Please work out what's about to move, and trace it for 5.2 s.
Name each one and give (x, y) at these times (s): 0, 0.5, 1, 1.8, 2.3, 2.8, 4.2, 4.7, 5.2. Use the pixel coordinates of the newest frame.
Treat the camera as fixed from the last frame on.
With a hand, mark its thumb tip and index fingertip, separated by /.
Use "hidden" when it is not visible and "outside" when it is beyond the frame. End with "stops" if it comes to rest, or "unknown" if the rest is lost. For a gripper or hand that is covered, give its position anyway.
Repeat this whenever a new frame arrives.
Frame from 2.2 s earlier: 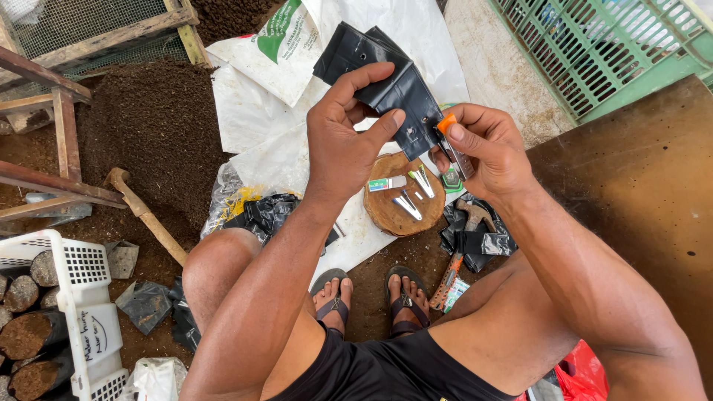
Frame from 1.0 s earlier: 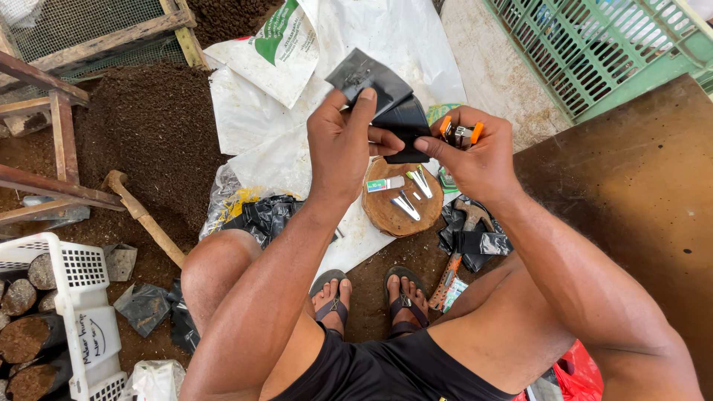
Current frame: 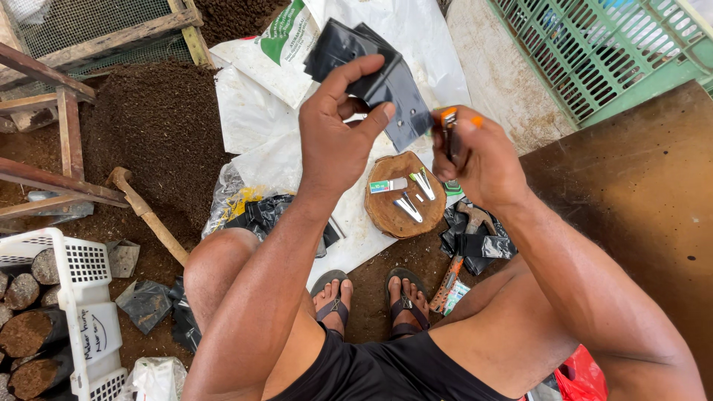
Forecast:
stack of black plastic bags: (373, 80) (374, 77) (387, 81) (384, 83) (386, 84) (400, 97) (381, 81) (383, 82) (393, 89)
orange-tipped metal stapler: (455, 134) (430, 155) (431, 156) (452, 143) (448, 142) (500, 124) (458, 130) (433, 156) (433, 157)
left hand: (393, 110)/(378, 61) (397, 107)/(379, 58) (404, 113)/(391, 64) (402, 113)/(387, 64) (408, 116)/(393, 66) (408, 133)/(403, 83) (397, 115)/(382, 66) (400, 114)/(386, 66) (409, 121)/(400, 74)
right hand: (465, 122)/(437, 125) (437, 138)/(417, 138) (435, 141)/(421, 135) (458, 123)/(439, 123) (450, 122)/(437, 126) (457, 129)/(452, 120) (471, 119)/(438, 116) (436, 143)/(421, 141) (434, 143)/(422, 137)

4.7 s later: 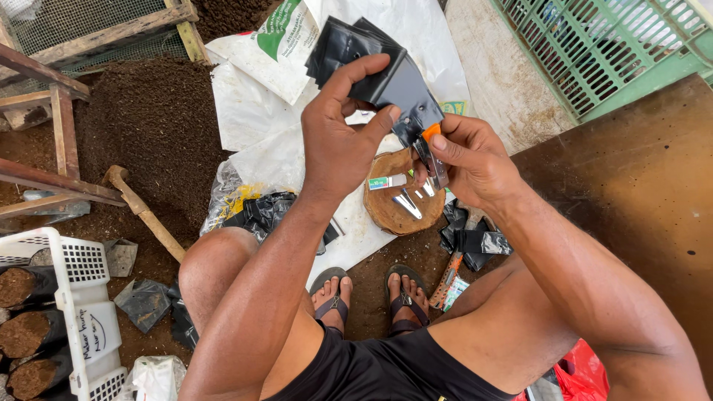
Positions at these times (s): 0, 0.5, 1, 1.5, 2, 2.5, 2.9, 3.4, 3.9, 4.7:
stack of black plastic bags: (381, 78) (391, 85) (393, 85) (392, 85) (397, 88) (381, 86) (378, 84) (381, 88) (381, 87) (392, 85)
orange-tipped metal stapler: (432, 154) (432, 154) (433, 153) (436, 152) (435, 147) (433, 138) (433, 129) (432, 128) (443, 129) (453, 131)
left hand: (398, 110)/(384, 62) (408, 118)/(398, 70) (408, 120)/(398, 70) (405, 119)/(395, 68) (410, 122)/(397, 73) (396, 113)/(379, 67) (406, 121)/(381, 72) (406, 124)/(384, 74) (408, 120)/(379, 67) (407, 118)/(387, 65)
right hand: (435, 140)/(420, 138) (433, 140)/(421, 134) (430, 140)/(422, 133) (445, 136)/(421, 126) (434, 136)/(423, 132) (416, 145)/(434, 129) (431, 140)/(435, 132) (428, 137)/(437, 109) (435, 140)/(451, 103) (443, 133)/(452, 122)

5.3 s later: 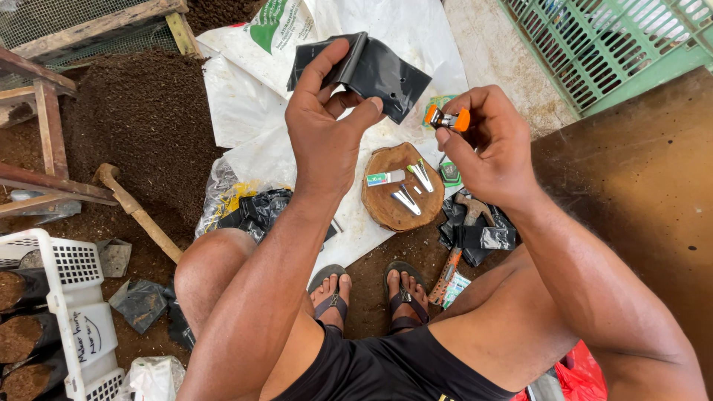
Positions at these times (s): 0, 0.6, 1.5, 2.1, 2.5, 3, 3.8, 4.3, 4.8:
stack of black plastic bags: (363, 74) (377, 67) (372, 76) (372, 72) (380, 75) (382, 76) (385, 79) (389, 83) (389, 85)
orange-tipped metal stapler: (448, 120) (443, 146) (469, 131) (433, 156) (445, 147) (445, 144) (438, 158) stops
left hand: (378, 106)/(350, 46) (385, 121)/(378, 60) (393, 111)/(375, 55) (390, 111)/(374, 53) (403, 121)/(393, 65) (406, 121)/(396, 64) (405, 119)/(390, 64) (408, 123)/(397, 69) (406, 121)/(391, 67)
right hand: (446, 133)/(454, 114) (446, 138)/(426, 116) (453, 150)/(453, 108) (451, 137)/(420, 134) (452, 135)/(428, 121) (450, 130)/(436, 119) (446, 142)/(419, 126) (434, 143)/(416, 130) (437, 145)/(415, 129)

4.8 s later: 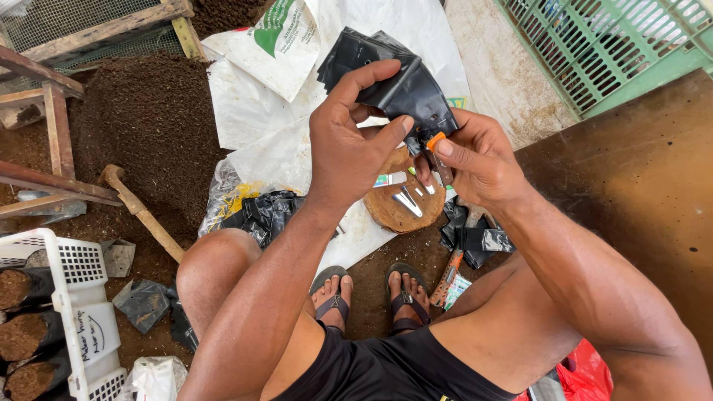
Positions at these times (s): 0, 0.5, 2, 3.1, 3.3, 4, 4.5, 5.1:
stack of black plastic bags: (392, 85) (395, 87) (367, 69) (391, 98) (395, 103) (367, 108) (320, 131) (334, 139)
orange-tipped metal stapler: (438, 158) (433, 153) (435, 143) (352, 227) (354, 226) (354, 231) (352, 230) (355, 236)
left hand: (409, 120)/(394, 67) (412, 123)/(401, 69) (378, 95)/(354, 53) (394, 112)/(373, 68) (393, 113)/(375, 73) (373, 122)/(360, 85) (329, 145)/(318, 113) (339, 157)/(337, 121)
right hand: (440, 144)/(418, 129) (431, 139)/(421, 131) (456, 131)/(431, 129) (355, 235)/(362, 219) (355, 236)/(364, 220) (355, 240)/(365, 226) (351, 236)/(362, 225) (376, 167)/(373, 171)

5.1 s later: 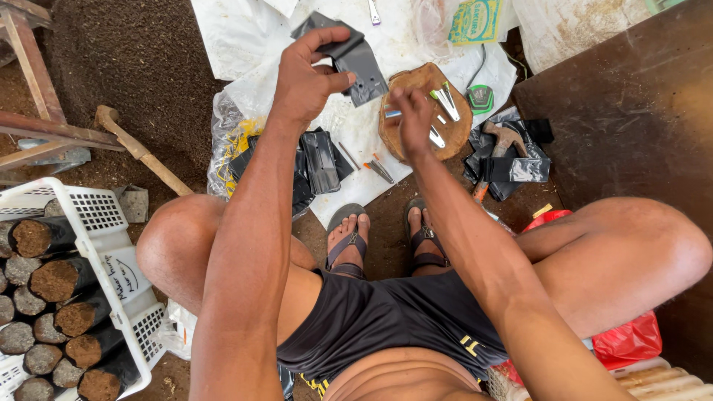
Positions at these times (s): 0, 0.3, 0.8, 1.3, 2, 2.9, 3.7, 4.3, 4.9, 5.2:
stack of black plastic bags: (345, 58) (340, 89) (331, 95) (336, 99) (344, 108) (353, 105) stops
orange-tipped metal stapler: (379, 169) (379, 169) (379, 169) (379, 169) (373, 168) (394, 141) (442, 97) (415, 127) (382, 149) (389, 149)
left hand: (352, 79)/(347, 33) (339, 100)/(340, 63) (335, 84)/(334, 70) (339, 105)/(311, 69) (338, 105)/(323, 91) (397, 142)/(393, 117) (409, 100)/(409, 80) (387, 156)/(373, 127) (384, 142)/(376, 170) (393, 133)/(380, 171)
right hand: (395, 90)/(392, 96) (393, 69)/(356, 81) (345, 116)/(347, 116) (352, 133)/(352, 129) (380, 181)/(380, 158) (400, 138)/(402, 129) (456, 99)/(459, 83) (435, 120)/(428, 105) (428, 137)/(427, 131) (454, 130)/(452, 126)

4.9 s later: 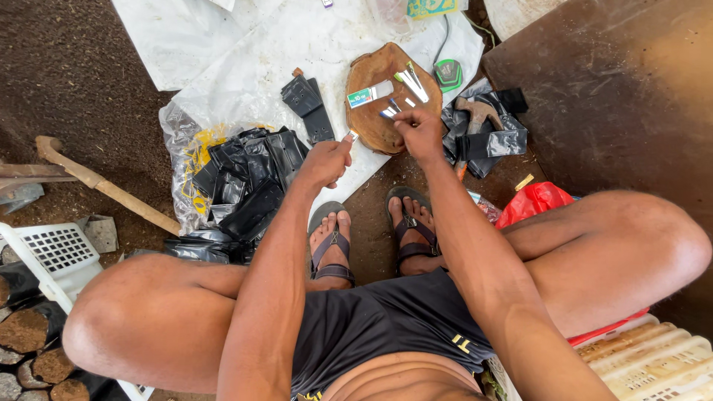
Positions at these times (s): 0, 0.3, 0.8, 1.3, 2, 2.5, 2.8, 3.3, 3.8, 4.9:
orange-tipped metal stapler: (345, 146) (352, 146) (355, 150) (338, 169) (339, 161) (342, 163) (342, 159) (343, 157) (348, 140) (349, 133)
small strip of staples: (410, 102) (410, 102) (410, 102) (409, 102) (377, 115) (351, 127) (357, 126) (357, 127) hidden hidden
left hand: (349, 136)/(345, 166) (356, 127)/(348, 167) (363, 132)/(354, 168) (345, 143)/(355, 157) (346, 141)/(347, 131) (351, 140)/(350, 124) (358, 132)/(364, 147) (354, 130)/(350, 133) (349, 114)/(355, 143) (350, 126)/(357, 144)
right hand: (396, 123)/(394, 118) (421, 113)/(420, 109) (414, 109)/(419, 98) (409, 107)/(416, 104) (371, 117)/(368, 116) (354, 122)/(353, 121) (356, 116)/(356, 113) (357, 113)/(358, 112) (355, 110)/(352, 117) (358, 119)/(349, 117)

